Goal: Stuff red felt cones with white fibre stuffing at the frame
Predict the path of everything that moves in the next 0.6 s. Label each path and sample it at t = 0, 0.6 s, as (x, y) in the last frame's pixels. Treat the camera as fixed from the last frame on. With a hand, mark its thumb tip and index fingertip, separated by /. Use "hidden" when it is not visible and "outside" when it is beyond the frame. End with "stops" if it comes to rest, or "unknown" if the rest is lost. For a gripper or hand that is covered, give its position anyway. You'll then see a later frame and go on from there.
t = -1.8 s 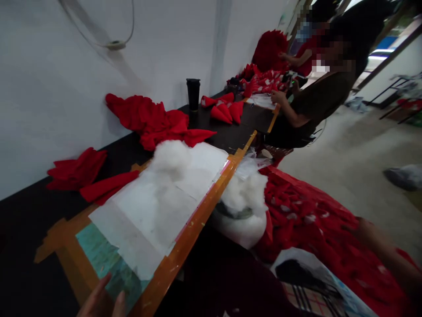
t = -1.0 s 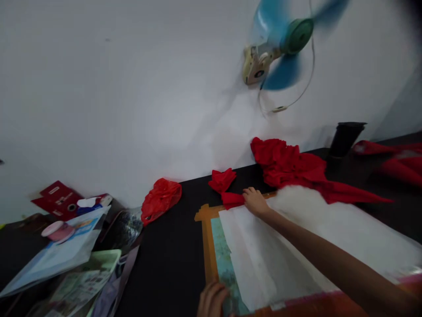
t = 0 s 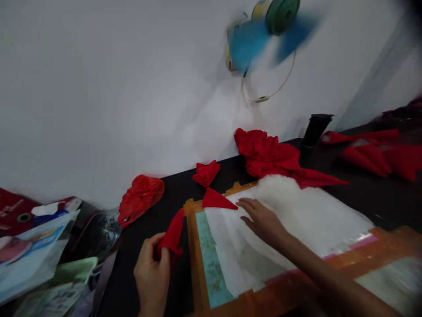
red felt cone: (173, 235) (209, 254)
left hand: (171, 243)/(172, 235) (209, 259)/(216, 253)
right hand: (243, 217)/(235, 206) (234, 255)/(229, 266)

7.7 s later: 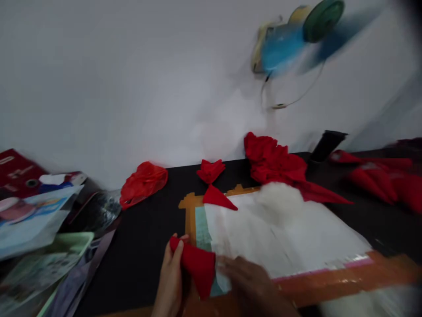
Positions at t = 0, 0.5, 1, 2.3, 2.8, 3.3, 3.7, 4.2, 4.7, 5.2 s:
red felt cone: (198, 264) (191, 243) stops
wad of white fibre stuffing: hidden (262, 206) (267, 215) (238, 237) (226, 237) stops
left hand: (181, 241)/(175, 235) (246, 238)/(242, 221) (263, 229)/(268, 225) (222, 224)/(220, 230) (227, 233)/(223, 233) (223, 234)/(220, 237) (231, 237)/(228, 236) (235, 241)/(228, 237) (224, 245)/(217, 227) (219, 239)/(225, 240)

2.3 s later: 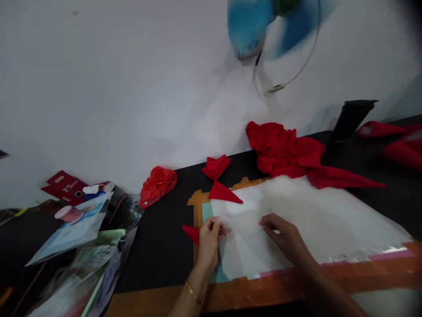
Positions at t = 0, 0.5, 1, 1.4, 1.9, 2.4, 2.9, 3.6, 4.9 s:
red felt cone: (193, 233) (193, 233) (193, 233) (193, 233) (193, 233) (193, 233) (193, 233) (193, 233) (206, 237)
wad of white fibre stuffing: (239, 229) (227, 229) (229, 230) (227, 230) (232, 229) (230, 230) (231, 229) (234, 234) (222, 256)
left hand: (222, 218)/(222, 222) (227, 225)/(226, 225) (224, 226)/(223, 229) (233, 229)/(232, 228) (235, 233)/(231, 229) (227, 237)/(221, 220) (224, 231)/(230, 232) (229, 236)/(235, 224) (212, 256)/(218, 255)
right hand: (265, 226)/(262, 227) (257, 225)/(256, 224) (249, 224)/(248, 225) (242, 230)/(243, 214) (247, 221)/(247, 222) (248, 227)/(248, 215) (240, 229)/(230, 224) (241, 243)/(231, 214) (209, 244)/(207, 247)

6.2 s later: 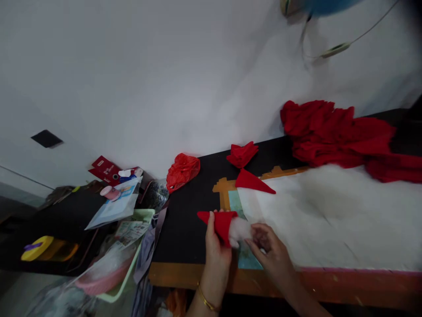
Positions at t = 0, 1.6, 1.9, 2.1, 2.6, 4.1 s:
wad of white fibre stuffing: (240, 232) (229, 229) (230, 246) (230, 235) (229, 230) hidden
left hand: (215, 212)/(218, 211) (210, 213)/(216, 210) (215, 217)/(226, 215) (212, 217)/(223, 215) (215, 215)/(227, 223) (232, 226)/(230, 215)
right hand: (248, 238)/(250, 229) (248, 251)/(232, 237) (240, 249)/(224, 240) (245, 250)/(229, 240) (241, 247)/(227, 242) (251, 245)/(241, 244)

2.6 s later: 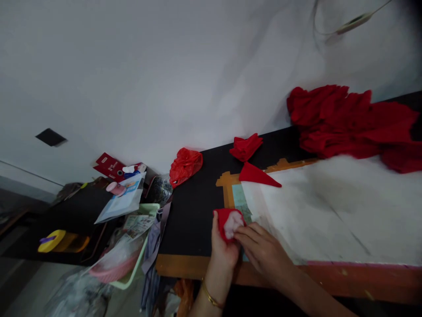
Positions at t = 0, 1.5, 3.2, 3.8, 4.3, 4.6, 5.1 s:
red felt cone: (226, 222) (227, 216) (262, 240) (258, 234) (262, 236) (262, 235) (253, 223)
left hand: (219, 209)/(231, 217) (236, 220)/(233, 209) unknown
right hand: (245, 241)/(231, 236) (256, 239)/(245, 238) (265, 237)/(261, 233) (263, 233)/(254, 224) (264, 230)/(263, 226) (261, 234)/(258, 224) (267, 229)/(267, 230)

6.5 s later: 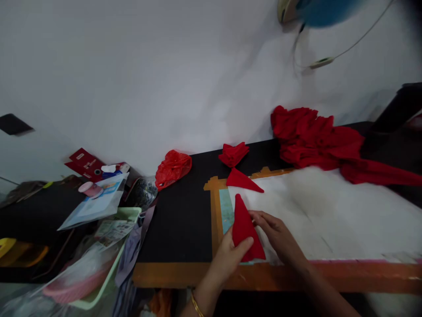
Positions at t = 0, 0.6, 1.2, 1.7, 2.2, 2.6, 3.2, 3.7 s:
red felt cone: (245, 232) (231, 230) (310, 275) hidden hidden hidden hidden hidden
red felt cone: (242, 181) (242, 181) (242, 181) (242, 181) (242, 181) (235, 179) (245, 206) (247, 212)
left hand: (251, 238)/(247, 222) (228, 244)/(217, 218) (236, 242)/(235, 229) (255, 253)/(258, 239) (238, 243)/(241, 233) (225, 245)/(229, 233) (233, 217)/(243, 215) (259, 232)/(262, 215)
right hand: (253, 217)/(246, 218) (251, 236)/(247, 211) (309, 286)/(299, 262) unknown

